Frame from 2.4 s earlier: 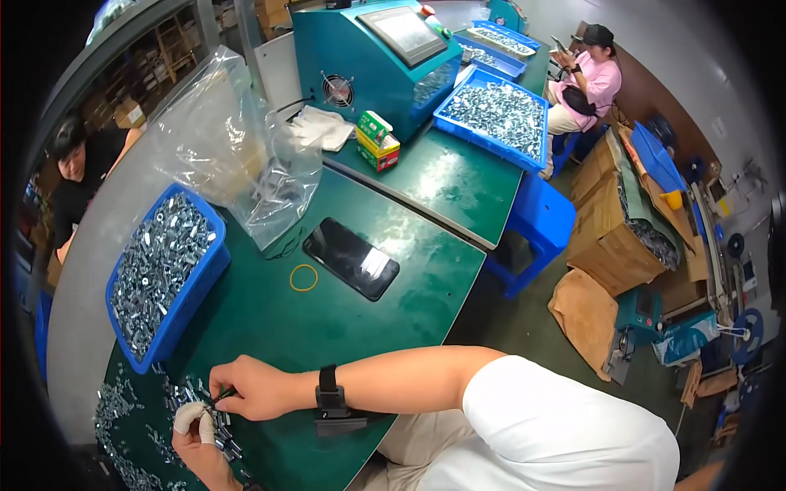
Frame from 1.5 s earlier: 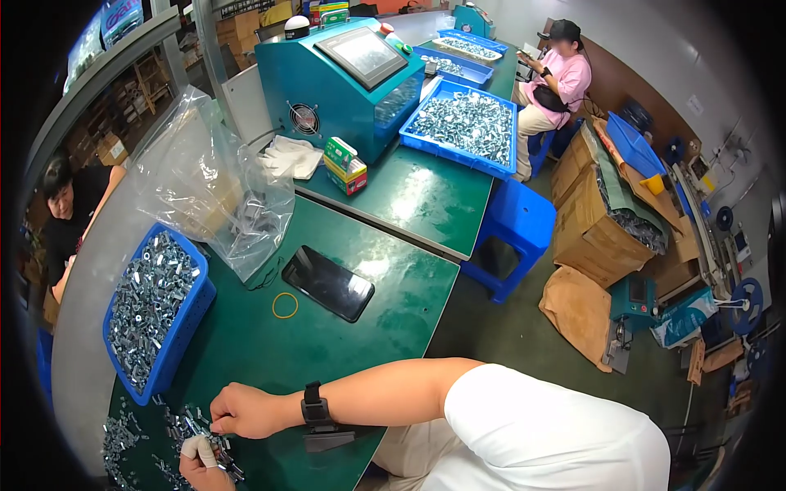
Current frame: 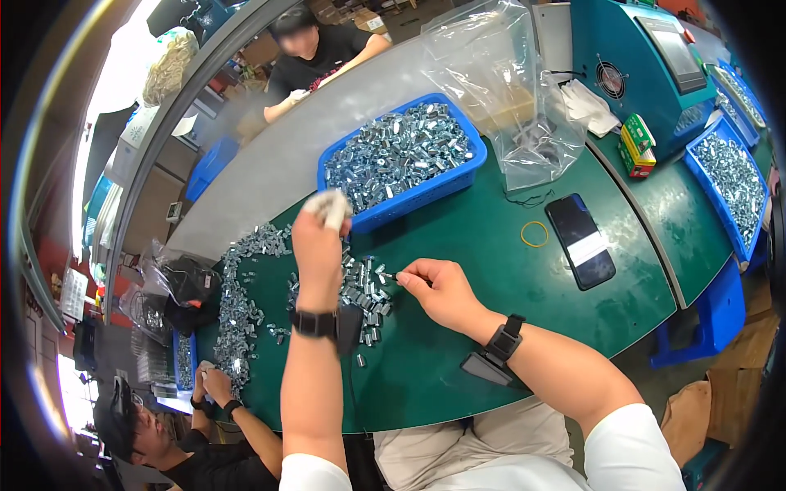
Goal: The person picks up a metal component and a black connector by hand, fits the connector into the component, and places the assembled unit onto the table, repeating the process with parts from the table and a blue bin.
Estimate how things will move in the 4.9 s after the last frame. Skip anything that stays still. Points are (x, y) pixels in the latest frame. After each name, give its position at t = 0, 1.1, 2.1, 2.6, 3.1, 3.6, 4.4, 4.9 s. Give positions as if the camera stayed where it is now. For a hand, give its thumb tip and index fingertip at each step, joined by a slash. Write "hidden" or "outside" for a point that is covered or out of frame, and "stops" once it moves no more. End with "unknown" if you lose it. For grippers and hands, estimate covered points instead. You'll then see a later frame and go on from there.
thin black connector pin with metal tip: (392, 277) (406, 263) (437, 265) stops
left hand: (335, 199)/(341, 196) (381, 259)/(383, 249) (405, 263)/(408, 260) (406, 261)/(411, 267) (408, 259)/(413, 266) (406, 262)/(409, 267) stops
right hand: (399, 277)/(402, 283) (419, 265)/(418, 266) (445, 272)/(448, 271) (446, 273)/(448, 272) (448, 274)/(448, 271) (446, 273)/(448, 272) stops

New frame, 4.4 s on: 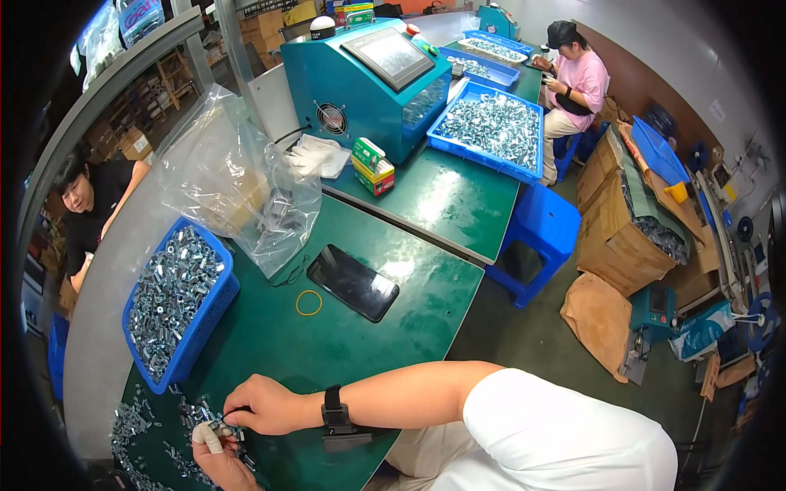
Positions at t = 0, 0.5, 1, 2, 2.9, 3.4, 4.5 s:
thin black connector pin with metal tip: (224, 419) (226, 421) (227, 420) (214, 433) (207, 448) (203, 442) (200, 437)
small silver metal sleeve: (215, 425) (217, 426) (218, 425) (206, 435) (197, 452) hidden hidden
left hand: (200, 424)/(211, 426) (203, 423)/(216, 429) (206, 424)/(217, 429) (198, 439)/(199, 437) (183, 446)/(199, 457) (129, 400)/(126, 387) (181, 451)/(180, 443)
right hand: (233, 420)/(233, 418) (234, 422)/(236, 421) (233, 421)/(237, 421) (219, 431)/(225, 434) (210, 445)/(215, 446) (206, 437)/(213, 442) (208, 438)/(210, 440)

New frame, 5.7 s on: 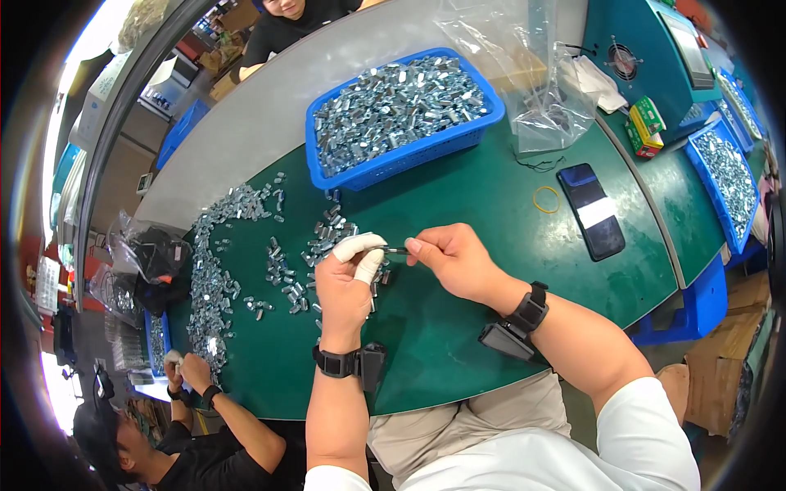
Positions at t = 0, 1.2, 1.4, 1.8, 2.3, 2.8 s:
thin black connector pin with metal tip: (397, 250) (458, 222) (459, 220) (457, 218) (463, 227) (431, 217)
small silver metal sleeve: (382, 249) (426, 226) (431, 220) (428, 219) (426, 230) (407, 212)
left hand: (381, 251)/(380, 237) (418, 220)/(423, 227) (423, 217)/(426, 214) (423, 220)/(424, 217) (417, 219)/(421, 235) (390, 202)/(391, 198)
right hand: (411, 244)/(415, 265) (466, 224)/(469, 242) (470, 220)/(471, 240) (466, 221)/(469, 241) (471, 227)/(473, 240) (443, 219)/(443, 230)

